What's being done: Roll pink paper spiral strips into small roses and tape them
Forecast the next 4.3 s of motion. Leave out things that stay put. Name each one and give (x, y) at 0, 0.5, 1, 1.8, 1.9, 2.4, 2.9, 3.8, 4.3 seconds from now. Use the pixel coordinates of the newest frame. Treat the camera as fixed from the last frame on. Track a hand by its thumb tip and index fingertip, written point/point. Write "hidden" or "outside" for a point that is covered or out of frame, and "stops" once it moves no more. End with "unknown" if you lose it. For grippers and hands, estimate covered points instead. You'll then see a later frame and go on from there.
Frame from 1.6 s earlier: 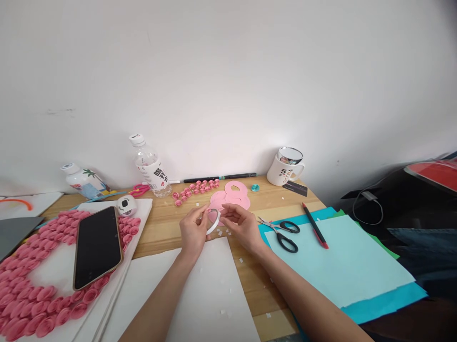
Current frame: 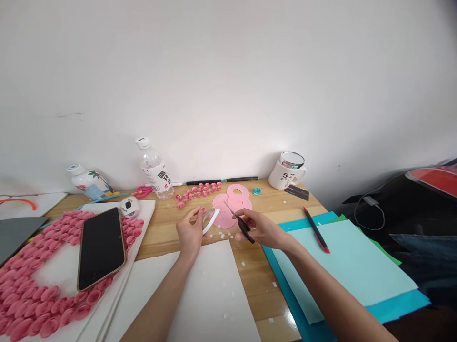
roll of white double-sided tape: (210, 221) (208, 222) (211, 224) (218, 229) stops
black-handled scissors: (241, 223) (227, 223) (241, 213) (276, 244) (273, 239) stops
small pink paper rose: hidden hidden hidden (221, 220) (220, 219) (221, 218) (218, 212) stops
left hand: (204, 210)/(203, 206) (202, 210)/(202, 206) (204, 209)/(202, 206) (224, 220)/(225, 217) (224, 219)/(225, 216) (224, 218)/(225, 215) (219, 214)/(217, 209) stops
right hand: (235, 237)/(233, 222) (225, 237)/(227, 227) (240, 221)/(240, 215) (256, 231)/(253, 233) (256, 233)/(254, 234) (249, 222)/(252, 228) (224, 212)/(220, 215) (222, 212)/(221, 212) (221, 211)/(223, 212)

